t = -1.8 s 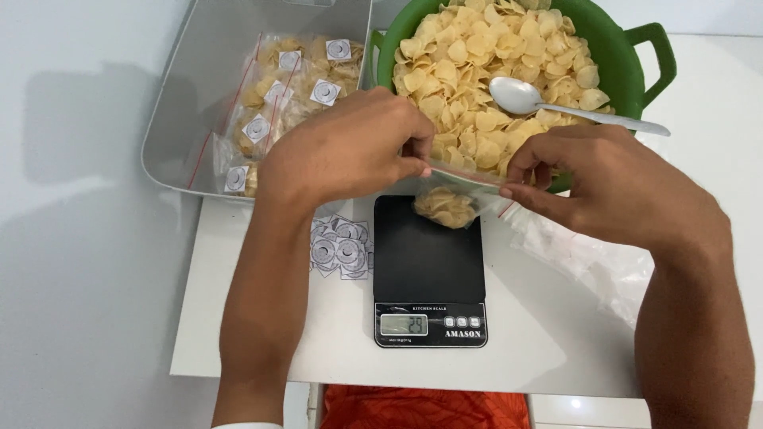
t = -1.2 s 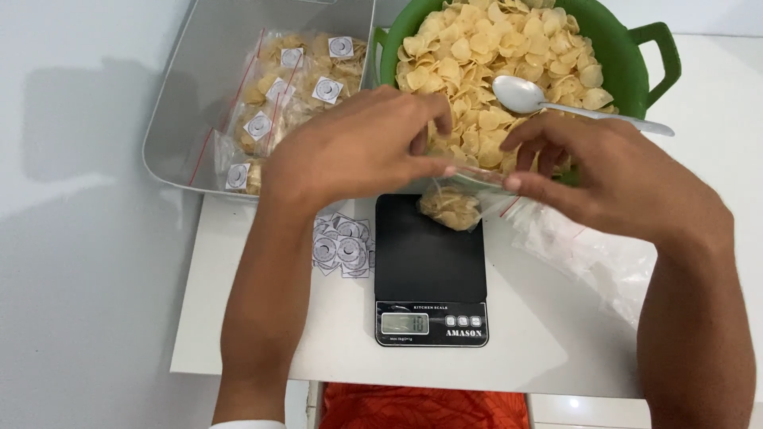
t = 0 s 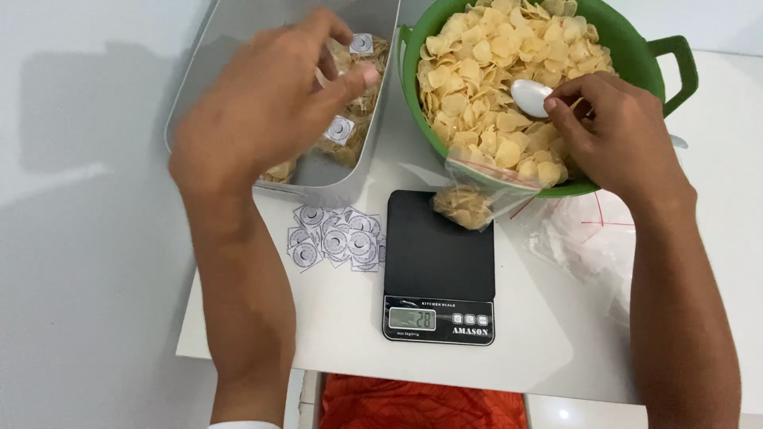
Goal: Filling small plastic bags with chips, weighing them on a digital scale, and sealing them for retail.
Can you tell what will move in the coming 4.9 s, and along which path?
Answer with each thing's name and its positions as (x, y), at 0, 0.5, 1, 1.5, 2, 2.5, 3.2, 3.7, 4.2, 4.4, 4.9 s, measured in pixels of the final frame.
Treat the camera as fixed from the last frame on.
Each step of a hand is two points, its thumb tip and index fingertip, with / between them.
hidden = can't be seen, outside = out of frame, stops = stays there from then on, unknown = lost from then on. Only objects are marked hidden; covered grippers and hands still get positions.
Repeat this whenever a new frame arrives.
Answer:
square white paper label with round logo: hidden hidden hidden hidden (361, 246) (385, 241) (525, 167) (547, 133) (517, 162) (509, 161) (507, 168)
left hand: (371, 72)/(348, 49) (472, 177)/(469, 171) (366, 257)/(360, 257) (353, 251)/(360, 232) (352, 252)/(357, 241) (378, 242)/(390, 236) (512, 168)/(559, 97) (488, 167)/(470, 171) (479, 183)/(474, 183) (480, 182)/(471, 185) (483, 178)/(468, 185)
right hand: (555, 103)/(560, 101) (556, 107)/(558, 105) (555, 107)/(558, 107) (556, 107)/(557, 107) (557, 106)/(558, 107) (559, 105)/(558, 108) (541, 163)/(535, 159) (565, 136)/(578, 125) (535, 174)/(552, 168) (532, 172)/(547, 165) (535, 175)/(543, 167)

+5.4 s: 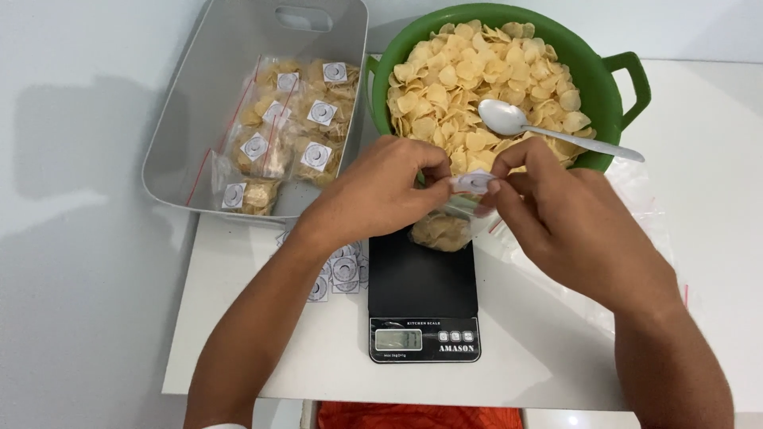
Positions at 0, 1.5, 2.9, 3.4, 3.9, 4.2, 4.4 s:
small clear zip bag of chips: (447, 223) (468, 212) (519, 163) (523, 173) (518, 168) stops
square white paper label with round logo: (473, 184) (476, 195) (506, 170) (509, 187) (504, 175) (497, 178) (495, 183)
left hand: (449, 185)/(438, 203) (478, 160)/(486, 153) (492, 193)/(514, 156) (497, 197)/(521, 180) (484, 164)/(488, 194) (485, 165)/(513, 165) (485, 165)/(515, 161)
right hand: (497, 189)/(506, 184) (497, 211)/(493, 204) (535, 163)/(542, 157) (537, 172)/(544, 173) (534, 177)/(533, 171) (532, 173)/(528, 157) (535, 173)/(533, 163)

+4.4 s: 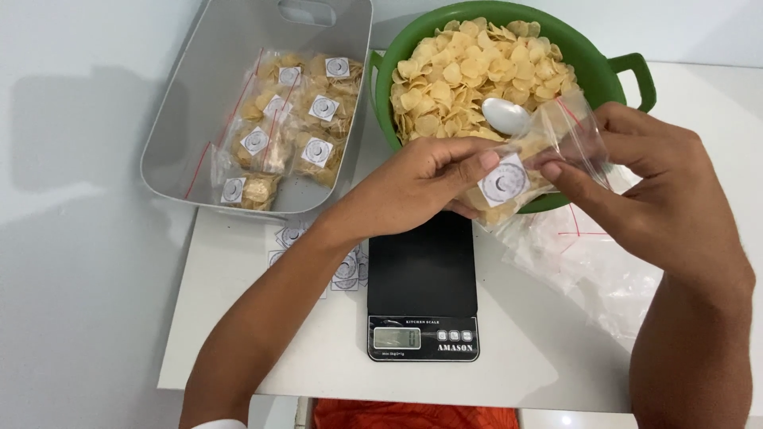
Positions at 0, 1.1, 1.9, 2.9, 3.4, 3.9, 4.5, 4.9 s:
small clear zip bag of chips: (525, 167) (529, 162) (496, 199) (507, 186) (507, 198) (504, 197) (502, 197) (498, 200)
square white paper label with round logo: (503, 181) (504, 194) (473, 228) (483, 219) (474, 230) stops
left hand: (495, 161)/(523, 159) (519, 215)/(527, 130) (516, 182)/(519, 155) (511, 180)/(514, 178) (522, 191)/(524, 178) (519, 180)/(528, 161) (532, 190)/(529, 162) (519, 173)/(517, 168)
right hand: (543, 171)/(541, 161) (597, 135)/(611, 130) (529, 163)/(546, 160) (529, 186)/(518, 183) (570, 166)/(555, 172) (569, 167)/(571, 162) (551, 160)/(570, 159) (537, 172)/(548, 164)

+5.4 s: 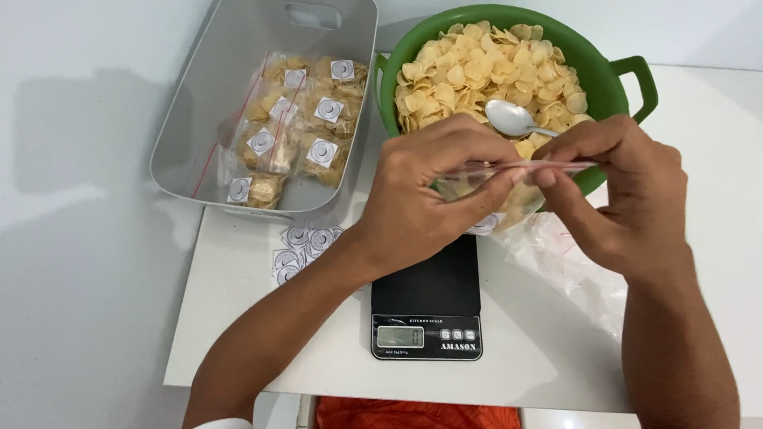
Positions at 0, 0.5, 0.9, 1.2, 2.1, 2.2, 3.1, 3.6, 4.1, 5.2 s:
small clear zip bag of chips: (507, 197) (518, 194) (518, 205) (512, 192) (504, 192) (506, 192) (521, 193) (500, 202) (524, 133) (267, 62)
square white paper label with round logo: (485, 223) (496, 229) (504, 230) (483, 214) (479, 217) (483, 220) (506, 221) (479, 229) (499, 165) hidden
left hand: (521, 178)/(522, 164) (532, 201)/(517, 124) (532, 194)/(546, 165) (513, 170)/(516, 164) (514, 163)/(512, 162) (520, 171)/(515, 166) (512, 174)/(490, 171) (519, 177)/(508, 177) (505, 179)/(501, 166) (250, 17)/outside
right hand: (540, 170)/(560, 162) (542, 165)/(539, 174) (558, 164)/(545, 159) (567, 156)/(555, 152) (536, 167)/(545, 165) (543, 160)/(543, 175) (581, 152)/(575, 171) (539, 167)/(540, 178) (574, 138)/(567, 114) (530, 119)/(526, 106)

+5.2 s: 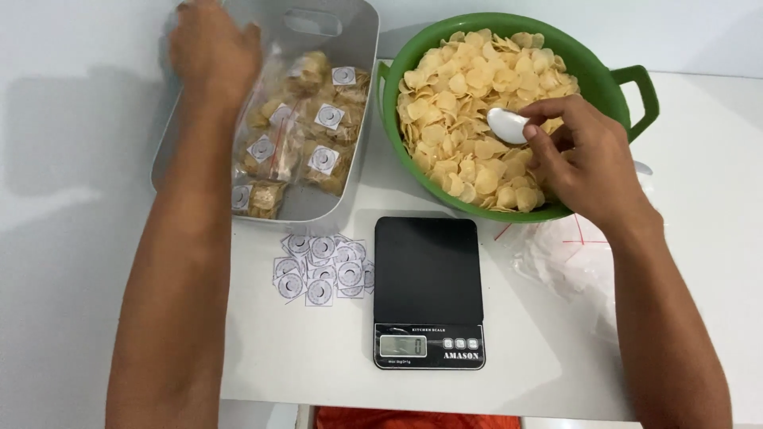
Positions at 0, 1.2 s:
left hand: (250, 24)/(215, 5) (380, 64)/(378, 20)
right hand: (532, 129)/(528, 115) (597, 123)/(602, 138)

